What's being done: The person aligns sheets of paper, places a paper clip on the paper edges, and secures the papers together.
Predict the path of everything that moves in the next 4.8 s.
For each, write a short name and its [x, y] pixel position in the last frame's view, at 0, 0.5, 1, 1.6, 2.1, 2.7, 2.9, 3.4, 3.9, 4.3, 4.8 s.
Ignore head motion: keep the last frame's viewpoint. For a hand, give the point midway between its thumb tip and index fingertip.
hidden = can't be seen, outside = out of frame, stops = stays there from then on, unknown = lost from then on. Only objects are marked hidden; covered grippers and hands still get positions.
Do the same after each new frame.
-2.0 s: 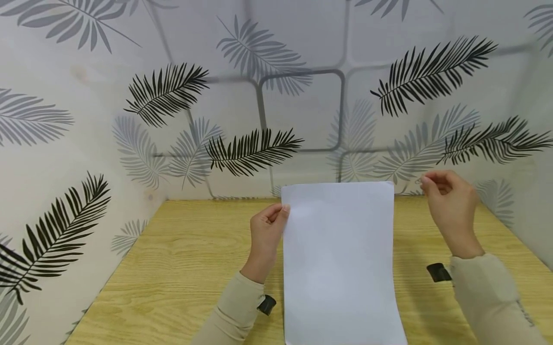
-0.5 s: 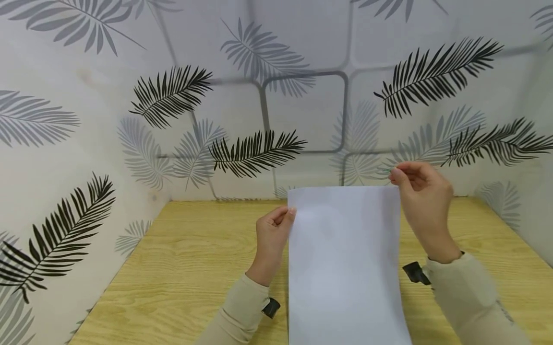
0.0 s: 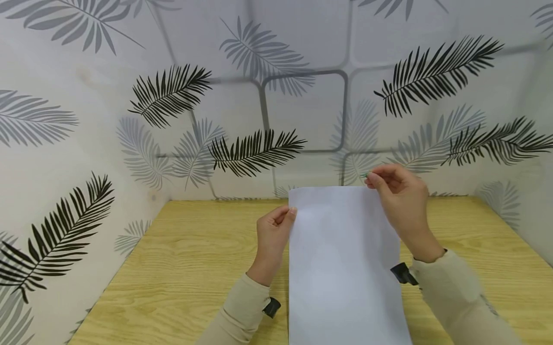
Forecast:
green paper clip: [364, 177] [353, 181] [344, 181] [328, 181] [319, 186] [316, 188] [316, 188] [315, 189] [316, 191] [313, 192] [312, 194]
right hand: [363, 174] [351, 176] [343, 178] [329, 180] [320, 183] [317, 186] [317, 186] [316, 187] stops

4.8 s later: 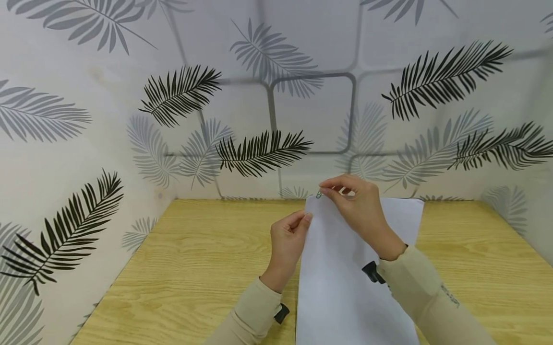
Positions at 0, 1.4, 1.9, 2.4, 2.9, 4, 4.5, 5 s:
stack of white paper sheets: [356, 274] [357, 274] [358, 273] [358, 272] [356, 271] [356, 271] [353, 267] [350, 264]
green paper clip: [319, 195] [319, 198] [319, 198] [316, 196] [314, 198] [313, 201] [308, 195] [302, 193]
left hand: [312, 211] [313, 213] [313, 212] [312, 211] [309, 212] [309, 212] [304, 207] [300, 206]
right hand: [319, 187] [318, 192] [319, 191] [315, 195] [311, 197] [310, 200] [369, 174] [382, 216]

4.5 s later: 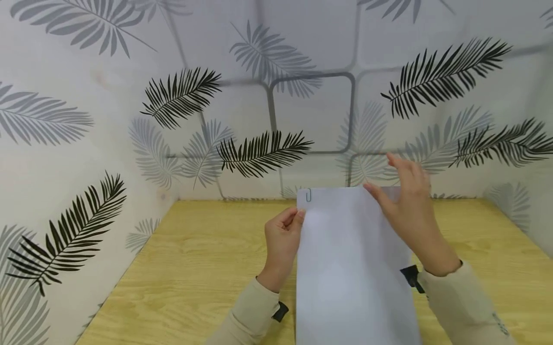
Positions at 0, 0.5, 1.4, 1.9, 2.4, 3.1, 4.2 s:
stack of white paper sheets: [354, 265] [351, 263] [345, 255] [348, 240] [348, 238] [347, 234] [344, 232]
green paper clip: [308, 195] [303, 192] [295, 184] [293, 175] [295, 170] [292, 165] [287, 162]
left hand: [305, 207] [300, 205] [294, 200] [299, 207] [302, 217] [299, 211] [297, 208]
right hand: [368, 173] [383, 214] [376, 210] [380, 201] [382, 194] [380, 189] [376, 213]

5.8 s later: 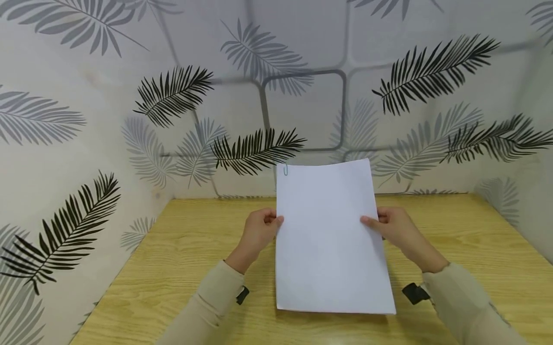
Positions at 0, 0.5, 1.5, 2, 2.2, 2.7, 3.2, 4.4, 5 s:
stack of white paper sheets: [329, 235] [325, 239] [322, 245] [322, 252] [321, 252] [319, 255] [320, 255] [319, 251] hidden
green paper clip: [286, 170] [285, 178] [288, 190] [289, 200] [289, 200] [287, 204] [286, 207] [285, 208] hidden
left hand: [284, 217] [283, 220] [285, 221] [287, 222] [290, 225] [291, 234] [290, 237] [292, 241] unknown
right hand: [357, 214] [352, 221] [348, 227] [347, 232] [346, 232] [346, 236] [350, 234] [344, 240] unknown

